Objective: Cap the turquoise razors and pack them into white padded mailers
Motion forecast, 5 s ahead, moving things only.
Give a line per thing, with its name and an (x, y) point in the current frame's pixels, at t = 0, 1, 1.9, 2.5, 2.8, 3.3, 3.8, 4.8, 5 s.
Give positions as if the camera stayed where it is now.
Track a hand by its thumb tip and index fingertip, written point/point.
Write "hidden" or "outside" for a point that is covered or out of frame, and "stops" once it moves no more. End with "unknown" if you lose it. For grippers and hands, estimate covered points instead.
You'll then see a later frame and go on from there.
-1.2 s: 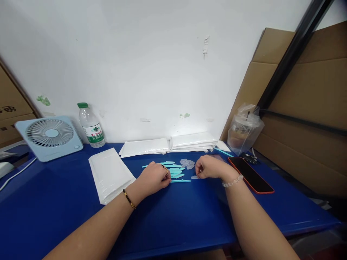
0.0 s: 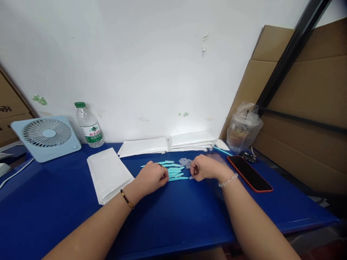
left hand: (166, 177)/(165, 181) (159, 161)/(158, 163) (169, 179)/(166, 179) (168, 170)/(166, 170) (165, 166)/(164, 165) (166, 176)/(164, 176) (164, 168)/(162, 169) (169, 172)/(167, 170) (169, 181)/(167, 181)
right hand: (198, 178)/(195, 178) (194, 166)/(189, 165) (191, 170)/(189, 170) (182, 169)/(180, 169) (182, 166)/(180, 165) (187, 166)/(184, 166) (184, 165)/(184, 166) (191, 158)/(192, 160) (189, 164)/(191, 164)

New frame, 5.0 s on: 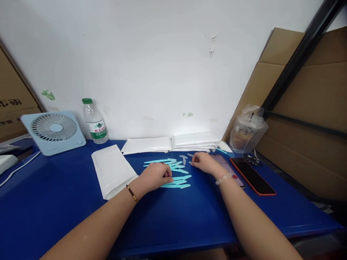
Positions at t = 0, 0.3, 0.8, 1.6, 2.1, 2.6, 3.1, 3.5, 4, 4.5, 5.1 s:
left hand: (173, 180)/(171, 180) (170, 170)/(169, 173) (170, 164)/(168, 166) (172, 183)/(172, 178) (171, 166)/(168, 167) (170, 165)/(168, 164) (170, 166)/(167, 166) (170, 167)/(168, 167) (171, 181)/(169, 179) (166, 163)/(165, 168) (168, 164)/(167, 167)
right hand: (192, 164)/(194, 164) (193, 156)/(192, 154) (193, 150)/(194, 149) (190, 164)/(187, 164) (189, 152)/(190, 153) (188, 151)/(189, 157) (186, 152)/(185, 157) (181, 156)/(180, 162) (186, 159)/(182, 159) (185, 160)/(183, 160) (179, 164)/(176, 164)

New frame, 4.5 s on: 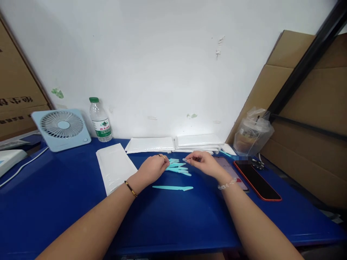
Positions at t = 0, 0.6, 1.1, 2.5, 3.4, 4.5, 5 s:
white padded mailer: (116, 168) (116, 168) (116, 168) (116, 168) (116, 168) (144, 168) (154, 156)
bunch of turquoise razors: (176, 168) (175, 169) (171, 167) (172, 167) (169, 173) (174, 165) (173, 130)
pile of clear razor caps: (185, 160) (190, 158) (193, 157) hidden hidden hidden hidden
left hand: (169, 163)/(167, 168) (170, 164)/(170, 167) (174, 190)/(175, 187) (171, 176)/(169, 163) (157, 173)/(169, 154) (148, 177)/(156, 165) (168, 153)/(169, 136)
right hand: (188, 161)/(186, 161) (182, 165)/(178, 165) (195, 158)/(194, 158) (182, 171)/(180, 163) (177, 176)/(178, 174) (189, 164)/(186, 162) (181, 124)/(168, 122)

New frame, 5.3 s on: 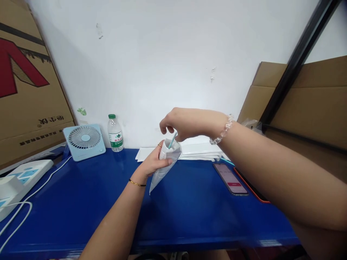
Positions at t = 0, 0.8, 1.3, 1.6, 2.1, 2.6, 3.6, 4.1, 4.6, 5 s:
white padded mailer: (164, 163) (162, 161) (199, 147) stops
white padded mailer: (147, 154) (147, 154) (147, 154) (155, 153) (161, 147) (156, 149) (137, 150) (152, 157) (149, 156) (134, 159)
bunch of turquoise razors: hidden hidden hidden hidden hidden hidden (186, 171) (181, 181) (181, 181) (182, 178)
left hand: (172, 160)/(172, 145) (163, 151)/(163, 144) (152, 154)/(151, 155) (155, 157)/(153, 157) (158, 152)/(159, 154) (163, 145)/(157, 135) (134, 142)/(133, 140) (141, 148)/(146, 146) (144, 148)/(149, 148) (133, 151)/(130, 153)
right hand: (178, 138)/(166, 133) (169, 140)/(173, 141) (212, 141)/(215, 141) (180, 161)/(173, 150) (180, 140)/(178, 140) (179, 158)/(176, 159) (194, 159)/(200, 169) (185, 163)/(183, 159) (174, 168)/(173, 166) (190, 171)/(190, 171)

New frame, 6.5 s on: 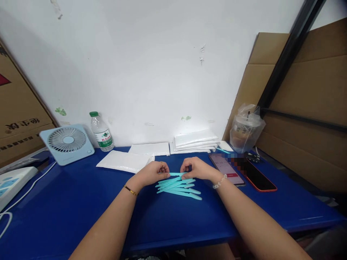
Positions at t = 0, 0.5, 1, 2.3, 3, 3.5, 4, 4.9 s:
left hand: (171, 176)/(169, 176) (166, 169)/(165, 167) (172, 176)/(171, 177) (168, 171)/(166, 167) (172, 170)/(171, 174) (173, 174)/(172, 168) (170, 171)/(170, 169) (173, 170)/(171, 173)
right hand: (183, 179)/(182, 175) (188, 170)/(188, 166) (185, 174)/(186, 173) (189, 178)/(189, 176) (189, 170)/(191, 171) (187, 181)/(188, 178) (192, 170)/(193, 169) (193, 169)/(193, 170)

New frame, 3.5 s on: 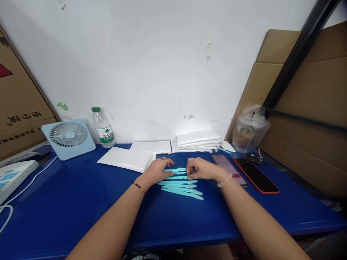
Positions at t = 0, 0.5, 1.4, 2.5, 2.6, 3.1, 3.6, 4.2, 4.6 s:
bunch of turquoise razors: (180, 183) (180, 182) (180, 180) (177, 174) (177, 173) (182, 176) (178, 171) (180, 171) (174, 170)
left hand: (174, 172)/(174, 166) (172, 169)/(172, 167) (175, 168)/(173, 171) (175, 174)/(176, 166) (176, 174)/(176, 166) (180, 180)/(178, 181) (172, 170)/(170, 171) (181, 180)/(181, 182) (170, 163)/(169, 167)
right hand: (189, 180)/(190, 176) (194, 168)/(195, 168) (195, 168)/(195, 169) (194, 170)/(194, 169) (193, 173)/(193, 171) (191, 186)/(192, 185) (194, 167)/(194, 167) (191, 181)/(192, 180) (197, 159)/(197, 157)

